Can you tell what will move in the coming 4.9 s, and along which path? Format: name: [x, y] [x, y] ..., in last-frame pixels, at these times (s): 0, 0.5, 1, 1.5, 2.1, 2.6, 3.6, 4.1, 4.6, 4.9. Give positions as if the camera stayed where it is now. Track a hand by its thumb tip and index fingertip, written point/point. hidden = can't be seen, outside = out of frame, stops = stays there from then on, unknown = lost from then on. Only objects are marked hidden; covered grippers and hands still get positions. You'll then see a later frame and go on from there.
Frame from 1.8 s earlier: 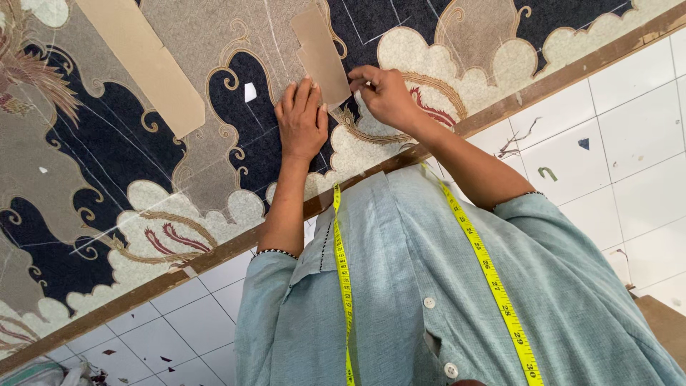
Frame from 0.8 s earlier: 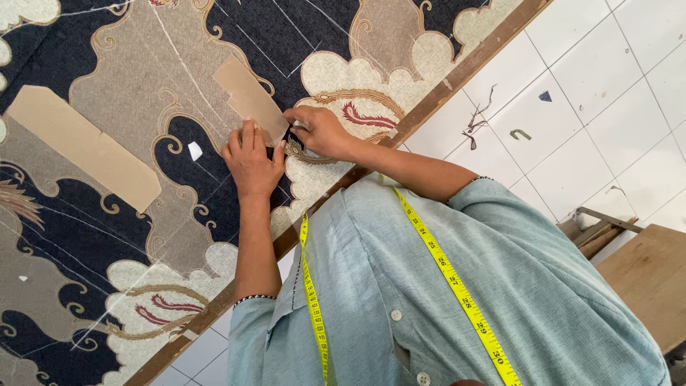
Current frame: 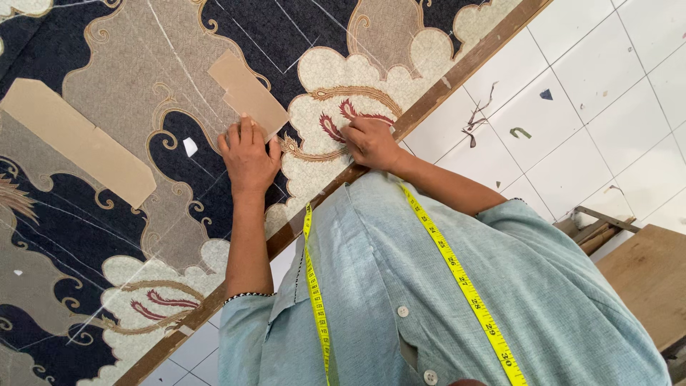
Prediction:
small notched cardboard template: [249, 94] [248, 88] [242, 82] [236, 68] [233, 62] [225, 53] [226, 63] [229, 58] [225, 52] [218, 52]
left hand: [274, 138]/[254, 123] [276, 137]/[260, 122] [259, 126]/[256, 116] [255, 112]/[247, 100] [248, 103]/[239, 86] [236, 92]/[233, 84] [244, 114]/[241, 100] [245, 107]/[247, 94] [234, 98]/[235, 86] [228, 97]/[230, 89]

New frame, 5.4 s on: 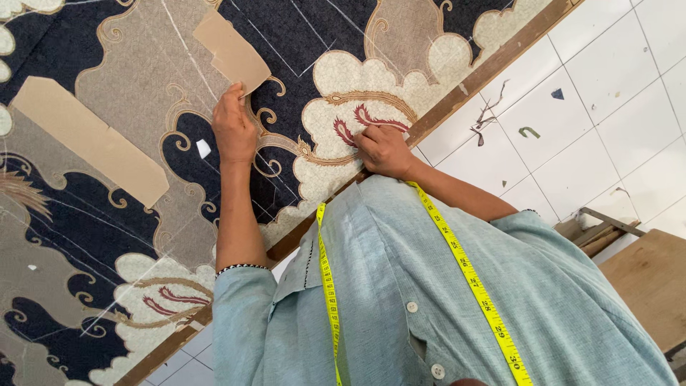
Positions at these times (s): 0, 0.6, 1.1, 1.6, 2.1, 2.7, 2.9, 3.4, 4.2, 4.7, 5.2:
small notched cardboard template: [232, 53] [241, 59] [247, 61] [249, 61] [252, 60] [252, 60] [252, 63] [247, 56] [245, 46] [249, 46] [250, 37]
white tailor's chalk: hidden hidden hidden hidden hidden hidden hidden [363, 95] [347, 80] [294, 74] [292, 67]
left hand: [240, 98]/[242, 90] [253, 108]/[251, 100] [255, 109]/[256, 101] [258, 106]/[257, 102] [260, 105]/[259, 102] [257, 105]/[258, 102] [258, 110]/[258, 103] [271, 97]/[259, 78] [271, 98]/[256, 59] [267, 88]/[259, 56] [265, 83]/[261, 53]
right hand: [362, 149]/[355, 139] [361, 139]/[356, 134] [348, 130]/[342, 123] [348, 131]/[341, 124] [349, 131]/[342, 124] [348, 131]/[341, 123] [349, 131]/[341, 124] [361, 103]/[359, 98] [348, 88]/[344, 80] [308, 73]/[296, 71] [285, 92]/[273, 95]

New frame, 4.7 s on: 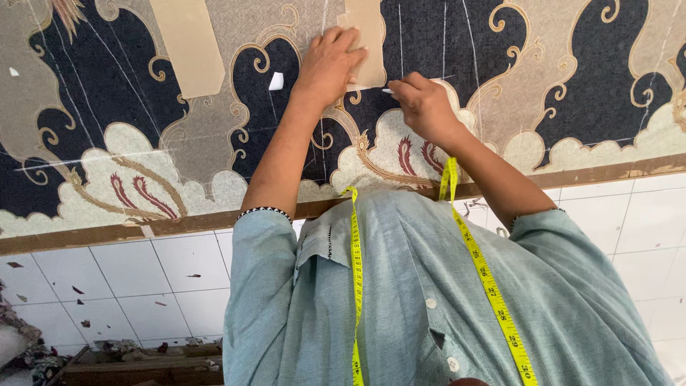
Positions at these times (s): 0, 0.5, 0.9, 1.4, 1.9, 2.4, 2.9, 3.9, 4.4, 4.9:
small notched cardboard template: [364, 38] [371, 32] [371, 43] [369, 40] [373, 43] [368, 43] [363, 29] [368, 33] [369, 35] [372, 25]
white tailor's chalk: [388, 91] [390, 84] [392, 77] [394, 70] [390, 73] [380, 1] outside hidden hidden hidden
left hand: [353, 81]/[366, 52] [354, 76]/[370, 51] [357, 79]/[375, 54] [364, 86]/[375, 61] [367, 90]/[374, 31] [360, 90]/[369, 25] [366, 65]/[367, 37] [371, 60]/[374, 35] [369, 60]/[374, 36] [362, 64]/[374, 23]
right hand: [399, 98]/[391, 90] [368, 99]/[357, 94] [407, 94]/[401, 91] [398, 75]/[399, 71] [395, 81]/[394, 78] [379, 4]/[380, 3] outside [367, 2]/[357, 1] [358, 7]/[354, 3] outside

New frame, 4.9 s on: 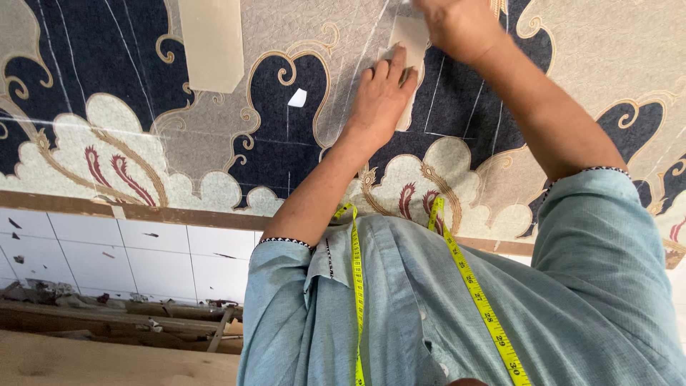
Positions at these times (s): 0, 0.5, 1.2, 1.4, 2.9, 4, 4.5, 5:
small notched cardboard template: [407, 70] [403, 72] [392, 86] [389, 84] [377, 105] [304, 210] stops
white tailor's chalk: hidden hidden [402, 109] [377, 109] hidden hidden hidden hidden
left hand: [388, 102]/[411, 68] [393, 91]/[415, 58] [387, 89]/[397, 78] [388, 83]/[392, 77] [382, 89]/[404, 40] [291, 186]/[291, 178] [291, 183]/[286, 176] [295, 184]/[293, 174]
right hand: [431, 9]/[423, 6] [418, 35]/[416, 27] [403, 115]/[406, 107] [380, 115]/[379, 106] [385, 223]/[388, 218] [391, 232]/[396, 233] stops

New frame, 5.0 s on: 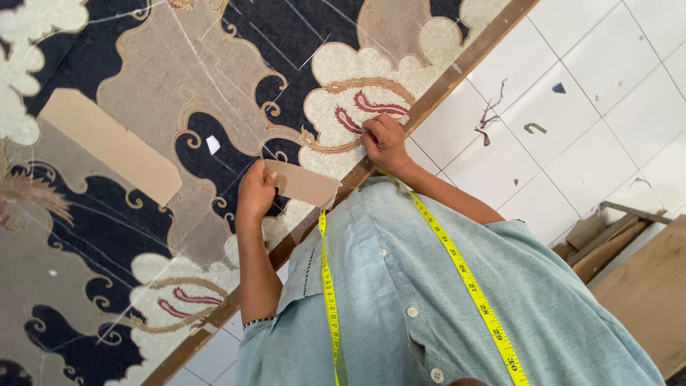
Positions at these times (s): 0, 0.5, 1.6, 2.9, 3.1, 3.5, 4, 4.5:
small notched cardboard template: [302, 183] [302, 174] [318, 175] [342, 177] [352, 173] [348, 166] stops
left hand: [274, 173]/[268, 169] [273, 169]/[267, 166] [294, 172]/[294, 171] [358, 180]/[354, 175] [364, 177]/[360, 171] [361, 172]/[348, 163] [365, 174]/[354, 166] [359, 170]/[355, 170]
right hand: [366, 131]/[365, 126] [373, 127]/[370, 125] [354, 175]/[351, 173] [377, 160]/[375, 158] [380, 160]/[378, 157] [378, 157]/[377, 153] [380, 158]/[377, 158] [373, 156]/[370, 153]

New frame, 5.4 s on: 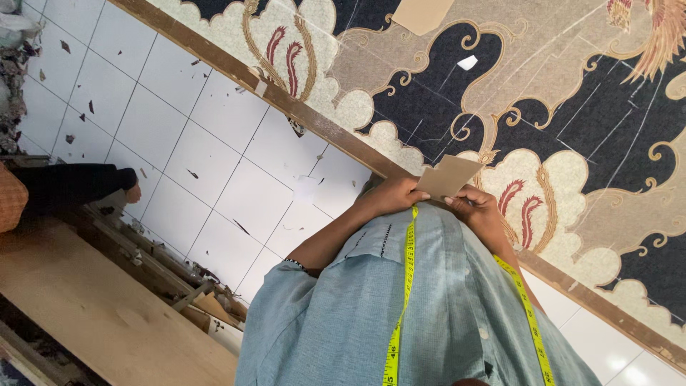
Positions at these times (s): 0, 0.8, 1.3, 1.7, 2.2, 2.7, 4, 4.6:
small notched cardboard template: [449, 177] [448, 165] [449, 159] [450, 158] [446, 161] [438, 179] [412, 193] [424, 186]
left hand: [428, 197]/[428, 192] [420, 180]/[414, 176] [421, 175]/[417, 169] [420, 174]/[418, 168] [420, 176]/[419, 167] [414, 191]/[416, 183] [399, 204]/[398, 200] [399, 210]/[402, 203]
right hand: [448, 201]/[445, 197] [439, 191]/[435, 187] [438, 186]/[434, 182] [439, 185]/[435, 181] [437, 189]/[434, 186] [434, 206]/[434, 202] [439, 246]/[435, 240] [421, 214]/[417, 205]

